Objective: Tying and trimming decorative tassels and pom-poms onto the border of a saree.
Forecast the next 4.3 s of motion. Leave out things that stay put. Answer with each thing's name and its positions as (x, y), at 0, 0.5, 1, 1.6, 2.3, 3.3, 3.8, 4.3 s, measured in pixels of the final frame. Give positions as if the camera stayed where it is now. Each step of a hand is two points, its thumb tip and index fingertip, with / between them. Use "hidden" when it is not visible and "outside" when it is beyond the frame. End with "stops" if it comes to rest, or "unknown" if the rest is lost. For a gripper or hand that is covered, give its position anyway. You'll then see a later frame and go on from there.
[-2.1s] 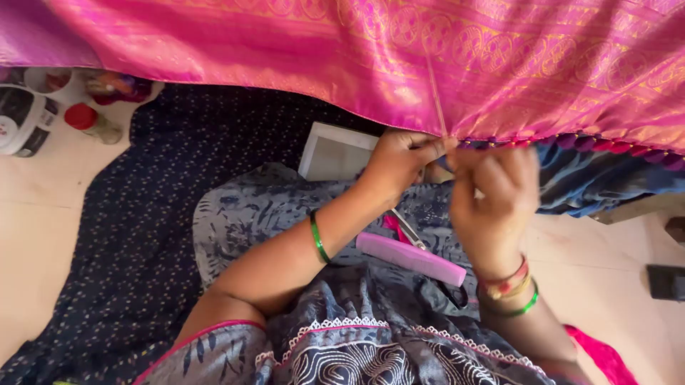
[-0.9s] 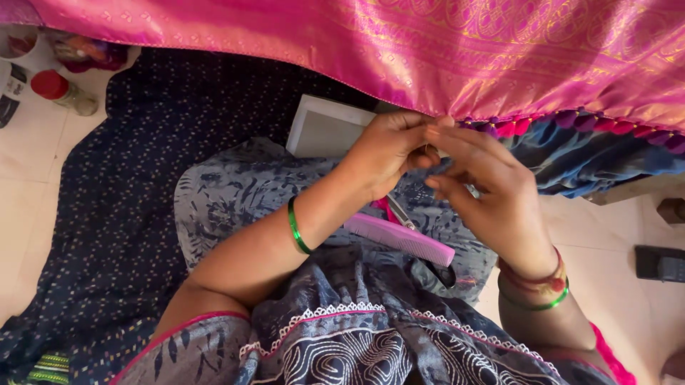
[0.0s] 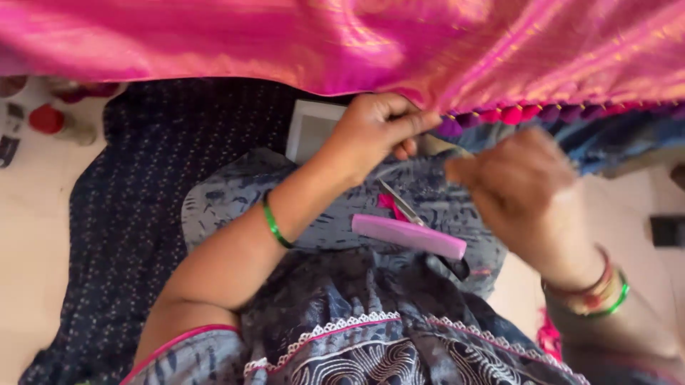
pink saree with gold pattern: (385, 45) (410, 45) (398, 36) (377, 32) (402, 39) (398, 31) (407, 29) (395, 25)
purple thread bundle on a needle: hidden hidden hidden hidden (442, 116) (401, 148) hidden hidden
strand of gold thread: (446, 131) (483, 102) hidden hidden (446, 112) (438, 108) (433, 106) (427, 107)
left hand: (433, 120)/(429, 129) (444, 123)/(439, 134) (437, 124)/(436, 132) (431, 108)/(430, 96) (429, 121)/(433, 118) (417, 117)/(425, 116) (430, 119)/(427, 113) (419, 116)/(420, 110)
right hand: (466, 173)/(458, 164) (586, 106)/(592, 35) (437, 101)/(407, 60) (430, 85)/(399, 45) (464, 121)/(464, 105) (433, 117)/(437, 104) (449, 98)/(439, 88) (447, 96)/(450, 85)

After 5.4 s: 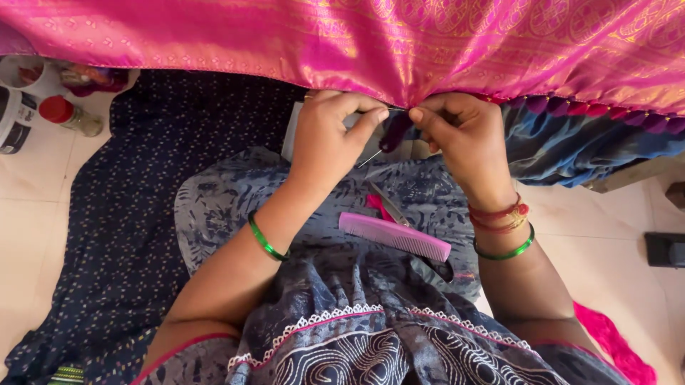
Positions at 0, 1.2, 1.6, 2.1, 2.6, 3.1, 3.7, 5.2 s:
pink saree with gold pattern: (385, 48) (394, 46) (399, 47) (386, 45) (387, 43) (384, 46) (383, 46) (403, 44)
strand of gold thread: (397, 108) hidden (421, 117) (418, 116) (415, 116) hidden hidden (423, 119)
left hand: (385, 111)/(379, 108) (422, 129)/(417, 125) (415, 128)/(418, 123) (409, 119)/(402, 120) (403, 119)/(403, 118) (400, 115)/(401, 117) (401, 114)/(400, 114) (408, 128)/(405, 116)
right hand: (414, 112)/(413, 115) (428, 109)/(435, 111) (444, 126)/(433, 120) (432, 123)/(412, 113) (438, 117)/(440, 114) (417, 115)/(421, 105) (422, 111)/(413, 100) (447, 122)/(449, 114)

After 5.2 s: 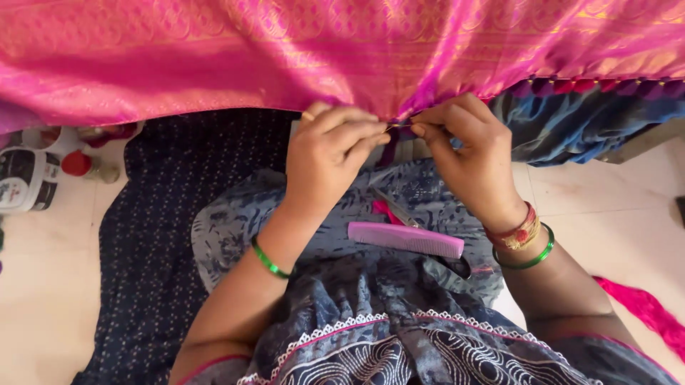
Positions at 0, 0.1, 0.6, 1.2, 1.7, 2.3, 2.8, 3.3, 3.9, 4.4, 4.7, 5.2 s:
pink saree with gold pattern: (369, 56) (367, 56) (363, 45) (351, 49) (354, 51) (359, 48) (357, 58) stops
pink plastic comb: (406, 240) (406, 240) (406, 240) (406, 240) (406, 240) (406, 240) (406, 240) (384, 224) (398, 181) (388, 187) stops
black-handled scissors: (410, 221) (410, 221) (410, 221) (410, 221) (410, 221) (410, 221) (410, 221) (410, 221) (410, 221) (423, 220) (441, 206) (437, 159)
purple thread bundle on a needle: (390, 150) (390, 150) (390, 150) (390, 150) (390, 150) (390, 150) (390, 150) (390, 150) (390, 150) (390, 150) (390, 150) (345, 144)
strand of gold thread: (398, 125) (391, 125) (394, 115) hidden hidden (404, 114) (395, 113) (370, 105) (365, 107) (373, 106) (378, 105) (353, 102)
left hand: (385, 136)/(379, 126) (383, 138)/(373, 129) (378, 110)/(373, 116) (383, 121)/(379, 122) (392, 124)/(380, 121) (374, 111)/(364, 114) (380, 136)/(373, 137) (367, 119)/(366, 116) (364, 118)/(360, 117) (369, 123)/(363, 121) (374, 120)/(367, 119) (342, 111)/(338, 115)
right hand: (422, 125)/(422, 117) (420, 126)/(414, 117) (432, 127)/(411, 117) (400, 105)/(398, 88) (404, 114)/(397, 105) (433, 110)/(441, 106) (415, 130)/(416, 130) (430, 226)/(427, 212) (444, 226)/(442, 211) (453, 258)/(449, 239) (465, 250)/(458, 236) (472, 211)/(475, 206)

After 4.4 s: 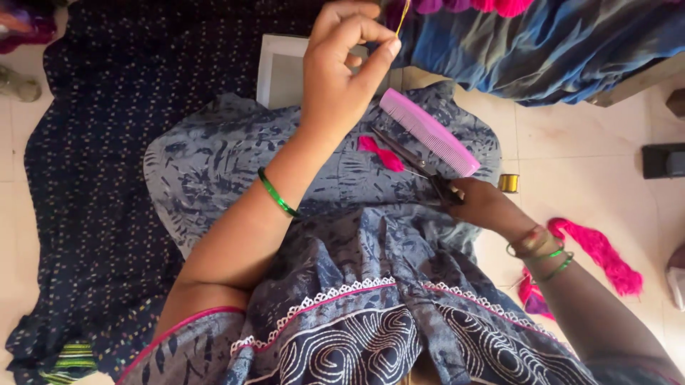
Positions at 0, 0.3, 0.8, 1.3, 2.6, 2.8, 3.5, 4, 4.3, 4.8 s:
black-handled scissors: (426, 170) (457, 157) (470, 100) (509, 92) (457, 30) (462, 43) (419, 210) stops
purple thread bundle on a needle: (394, 17) (394, 17) (373, 41) (356, 59) (379, 38) (360, 57) (300, 173) (290, 150) (394, 58) (390, 121)
strand of gold thread: (404, 18) (412, 17) (380, 9) hidden hidden hidden hidden hidden hidden hidden
left hand: (395, 44)/(387, 40) (403, 40)/(394, 37) (364, 22)/(358, 27) outside (383, 19)/(394, 19) (368, 22)/(379, 24) (279, 212)/(289, 213) (217, 169)/(232, 166) (304, 81)/(300, 75) (370, 121)/(396, 79)
right hand: (450, 211)/(448, 191) (475, 206)/(466, 191) (499, 166)/(498, 160) (521, 154)/(550, 134) (483, 103)/(523, 62) (490, 111)/(520, 77) (403, 164)/(403, 165) (372, 83)/(364, 76) (463, 43)/(468, 39) (469, 90)/(468, 85)

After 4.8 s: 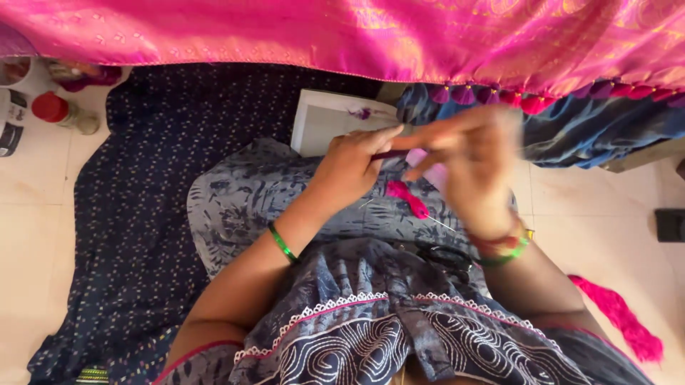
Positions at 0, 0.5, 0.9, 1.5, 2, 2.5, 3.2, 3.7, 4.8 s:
purple thread bundle on a needle: (390, 155) (627, 174) (576, 179) (321, 163) (318, 208) (280, 218) (242, 234) stops
small pink thread bundle on a needle: (408, 199) (408, 199) (408, 199) (408, 199) (408, 199) (408, 199) (423, 178) (415, 176) (458, 170)
left hand: (377, 159)/(400, 126) (413, 125)/(416, 85) (476, 129)/(484, 110) (247, 166)/(255, 150) (206, 205)/(202, 187) (243, 234)/(244, 227) (392, 168)/(390, 163) (399, 178)/(402, 175) (369, 161)/(363, 156)
right hand: (447, 131)/(448, 128) outside (649, 176)/(638, 170) (434, 130)/(432, 129) (385, 144)/(389, 144) (347, 190)/(343, 190) (454, 224)/(457, 207) (428, 206)/(431, 203) (528, 152)/(532, 157)

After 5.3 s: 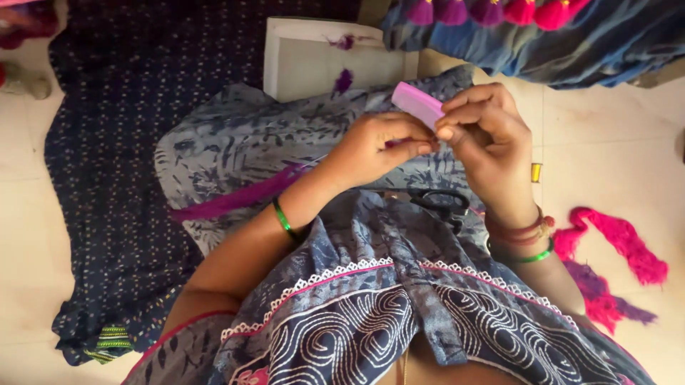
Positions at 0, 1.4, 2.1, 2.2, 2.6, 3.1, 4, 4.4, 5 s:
pink plastic comb: (422, 106) (507, 172) (495, 146) (450, 179) (420, 184) stops
small pink thread bundle on a needle: (398, 141) (527, 148) (446, 118) (412, 71) (421, 112) (522, 108) (416, 69) (409, 64) (392, 79)
left hand: (425, 148)/(430, 142) (482, 157)/(480, 157) (429, 116)/(427, 113) (424, 115)/(420, 109) (421, 112)/(419, 96) (424, 78)/(418, 62) (406, 28)/(413, 21) (407, 34)/(415, 30) (411, 29)/(412, 62)
right hand: (441, 130)/(444, 126) (523, 205)/(534, 208) (524, 190)/(520, 176) (483, 179)/(487, 162) (428, 105)/(431, 92) (537, 63)/(544, 56) (433, 42)/(431, 33) (433, 41)/(426, 39) (486, 28)/(501, 10)

